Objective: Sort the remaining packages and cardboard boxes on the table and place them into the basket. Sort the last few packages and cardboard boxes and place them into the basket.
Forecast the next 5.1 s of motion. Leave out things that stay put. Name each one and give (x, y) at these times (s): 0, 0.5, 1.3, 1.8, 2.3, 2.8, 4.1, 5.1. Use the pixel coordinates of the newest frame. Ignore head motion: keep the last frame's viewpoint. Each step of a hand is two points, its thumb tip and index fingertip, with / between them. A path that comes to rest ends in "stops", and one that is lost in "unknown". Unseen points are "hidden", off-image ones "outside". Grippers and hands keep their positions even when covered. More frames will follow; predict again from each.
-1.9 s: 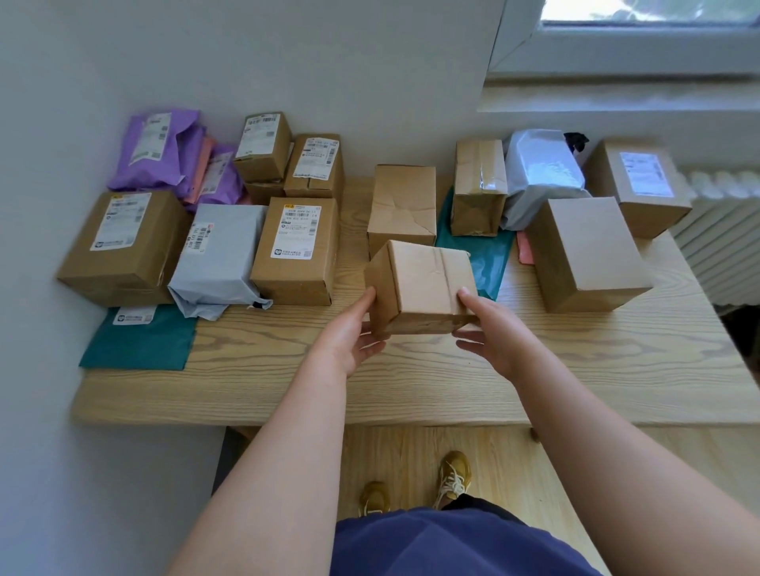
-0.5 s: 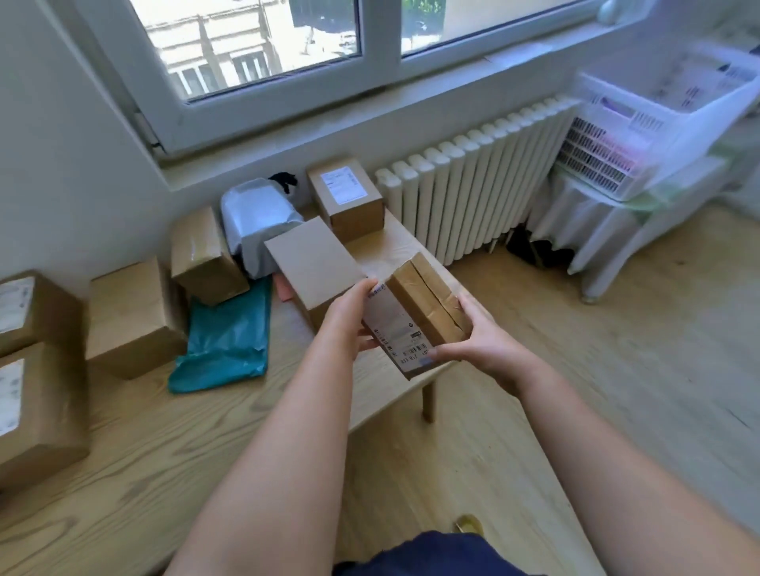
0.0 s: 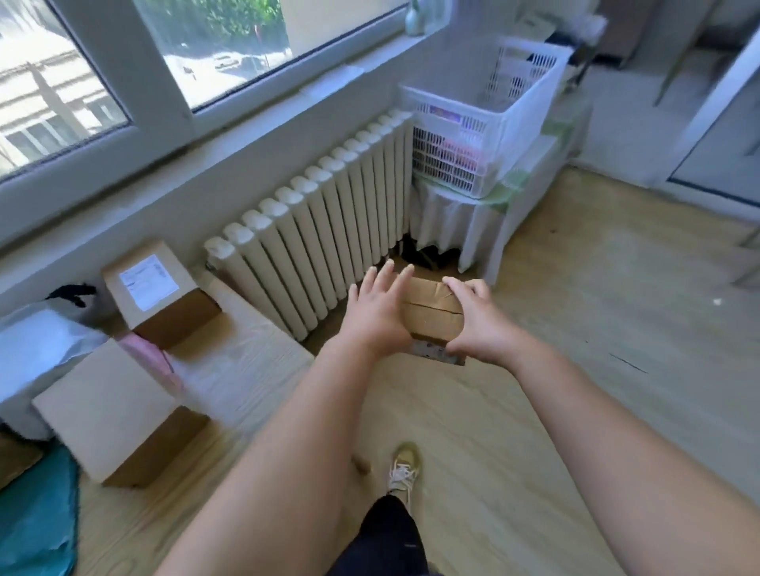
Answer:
small cardboard box with white label: (432, 318) (513, 178) (538, 60) (494, 56) (448, 88) (437, 87) hidden hidden
left hand: (414, 340)/(409, 264) (507, 195)/(485, 162) (540, 59)/(533, 77) (489, 54)/(489, 69) (456, 87)/(449, 95) (453, 88)/(443, 92) (437, 199)/(421, 211) (205, 404)/(193, 421)
right hand: (443, 350)/(443, 278) (540, 182)/(574, 155) (557, 64)/(552, 75) (506, 53)/(502, 69) (459, 90)/(455, 101) (453, 91)/(443, 96) (431, 169)/(428, 171) (223, 346)/(219, 354)

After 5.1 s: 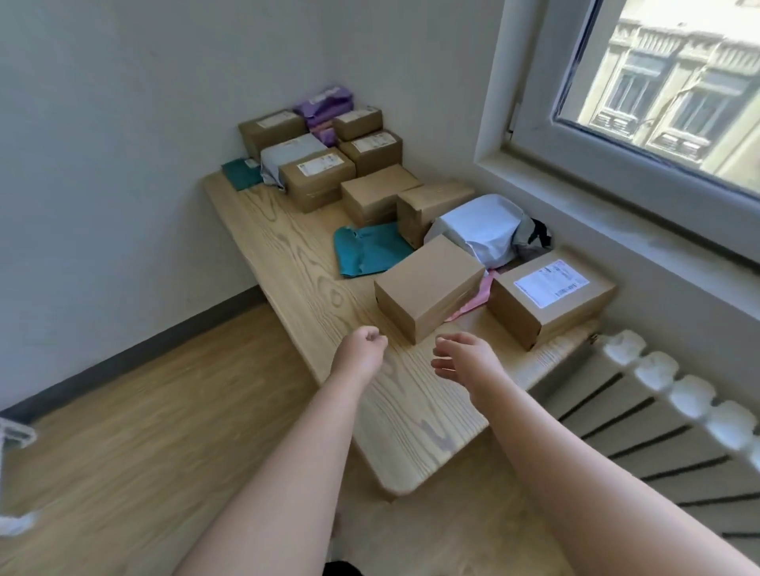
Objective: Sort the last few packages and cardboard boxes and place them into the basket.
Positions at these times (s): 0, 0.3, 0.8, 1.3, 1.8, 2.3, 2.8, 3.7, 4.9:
taped cardboard box with yellow-cornered label: (427, 286) (427, 286) (429, 295) (416, 342) (416, 361) (417, 360) (415, 360) (413, 361) (409, 360)
left hand: (382, 332)/(378, 325) (371, 282)/(369, 271) (373, 279)/(386, 285) (391, 315)/(383, 318) (389, 346)/(394, 339) (391, 345)/(395, 344) (385, 331)/(384, 342) (382, 333)/(387, 338) (393, 335)/(385, 340)
right hand: (440, 345)/(437, 343) (423, 303)/(441, 303) (423, 301)/(438, 306) (413, 364)/(414, 379) (406, 351)/(414, 356) (408, 350)/(416, 359) (406, 348)/(416, 359) (388, 351)/(398, 355) (384, 351)/(393, 351)

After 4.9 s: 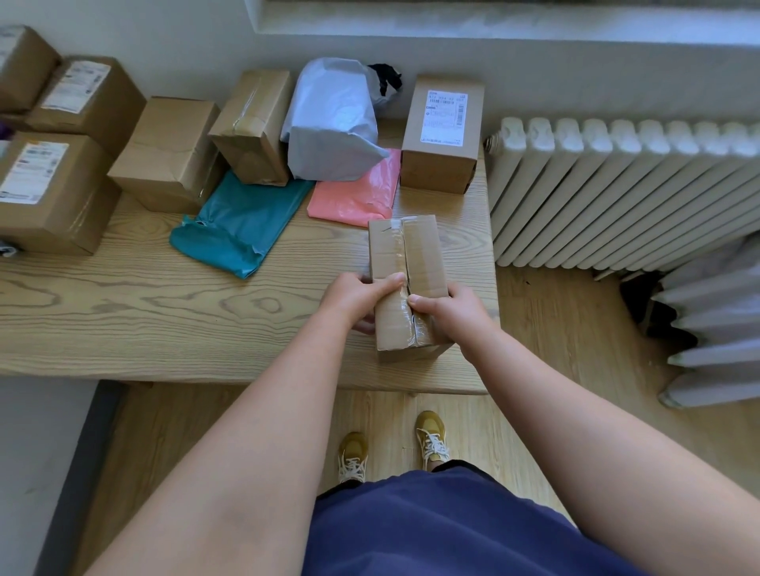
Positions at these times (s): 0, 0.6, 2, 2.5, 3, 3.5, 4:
taped cardboard box with yellow-cornered label: (408, 286) (409, 287) (418, 272) (409, 298) (410, 305) (481, 297) outside
left hand: (403, 277)/(390, 290) (406, 285)/(395, 292) (374, 291)/(378, 261) (386, 313)/(380, 305) (397, 323)/(385, 314) (462, 294)/(452, 305) outside/(751, 357)
right hand: (410, 298)/(420, 290) (409, 300)/(416, 290) (477, 235)/(463, 272) (452, 317)/(442, 307) (430, 312)/(434, 313) (505, 322)/(494, 318) outside

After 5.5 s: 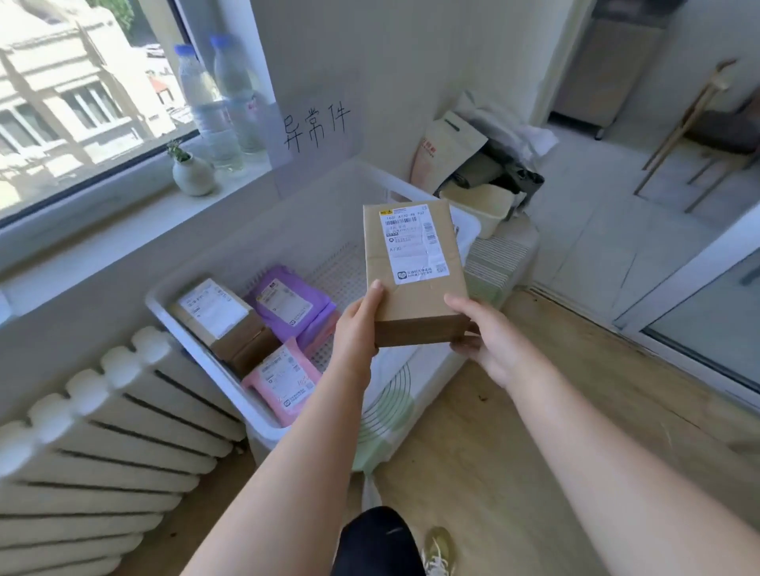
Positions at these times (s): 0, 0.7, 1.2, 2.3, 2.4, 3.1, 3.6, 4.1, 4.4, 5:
taped cardboard box with yellow-cornered label: (413, 271) (351, 245) (335, 275) (344, 267) (344, 267) hidden hidden hidden hidden hidden
left hand: (381, 285)/(385, 302) (329, 256)/(329, 264) (326, 305)/(316, 302) (283, 295)/(253, 280) (257, 317)/(223, 301) outside unknown
right hand: (442, 296)/(440, 301) (363, 233)/(369, 244) (354, 270)/(350, 271) (310, 254)/(303, 252) (289, 267)/(279, 265) outside unknown

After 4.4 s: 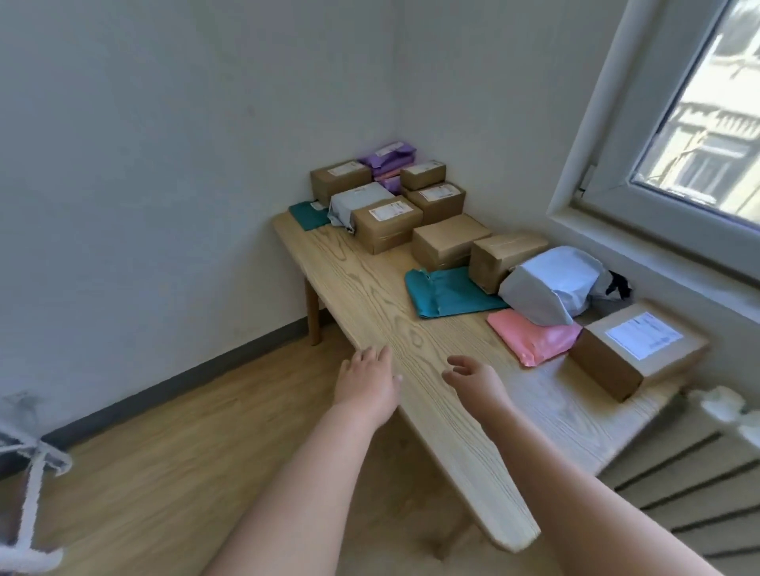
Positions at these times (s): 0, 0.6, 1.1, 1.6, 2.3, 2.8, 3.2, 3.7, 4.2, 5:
creased cardboard box with scratched label: (450, 241) (450, 241) (450, 241) (449, 242) (396, 249) (371, 273) (374, 276) (373, 275) (374, 276) (380, 285)
left hand: (401, 371)/(387, 339) (407, 261)/(402, 247) (423, 232)/(417, 225) (419, 226)/(417, 236) (386, 221)/(379, 235) (357, 260)/(360, 259) (359, 263)/(363, 261) (358, 261)/(363, 261) (353, 251)/(350, 267) (352, 264)/(350, 282)
right hand: (445, 373)/(449, 360) (440, 267)/(448, 265) (449, 248)/(462, 254) (440, 244)/(449, 250) (392, 272)/(409, 261) (379, 256)/(377, 272) (367, 267)/(370, 273) (366, 267)/(365, 275) (370, 280)/(369, 281) (376, 285)/(375, 289)

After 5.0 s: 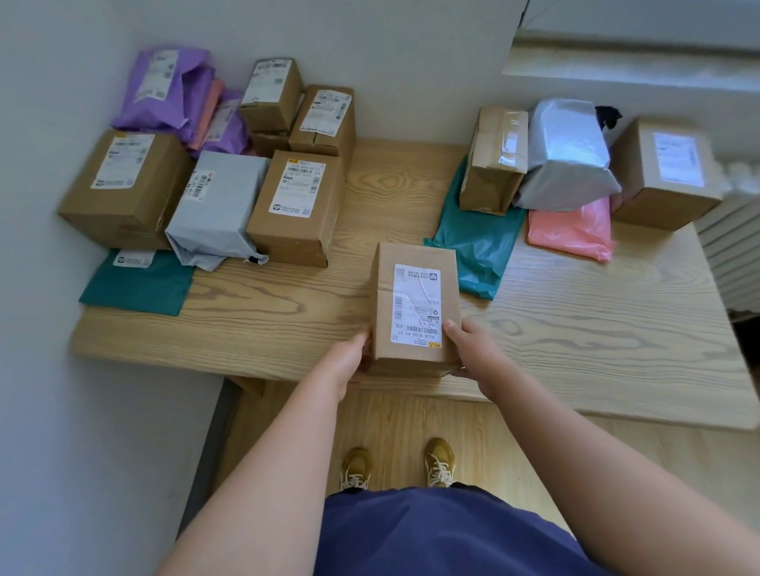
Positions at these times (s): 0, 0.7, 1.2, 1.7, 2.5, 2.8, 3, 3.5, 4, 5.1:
creased cardboard box with scratched label: (414, 309) (415, 311) (413, 283) (399, 295) (414, 330) (418, 340) (417, 340) (493, 336) outside outside
left hand: (371, 321)/(370, 339) (392, 320)/(390, 324) (390, 270)/(392, 268) (372, 274)/(376, 272) (394, 300)/(396, 308) (400, 350)/(391, 336) (401, 346)/(393, 347) (468, 359)/(454, 327) outside outside
right hand: (447, 321)/(438, 325) (446, 329)/(433, 330) (452, 258)/(436, 279) (448, 280)/(452, 244) (442, 307)/(448, 309) (453, 339)/(447, 328) (451, 335)/(444, 342) (529, 348)/(513, 353) outside outside

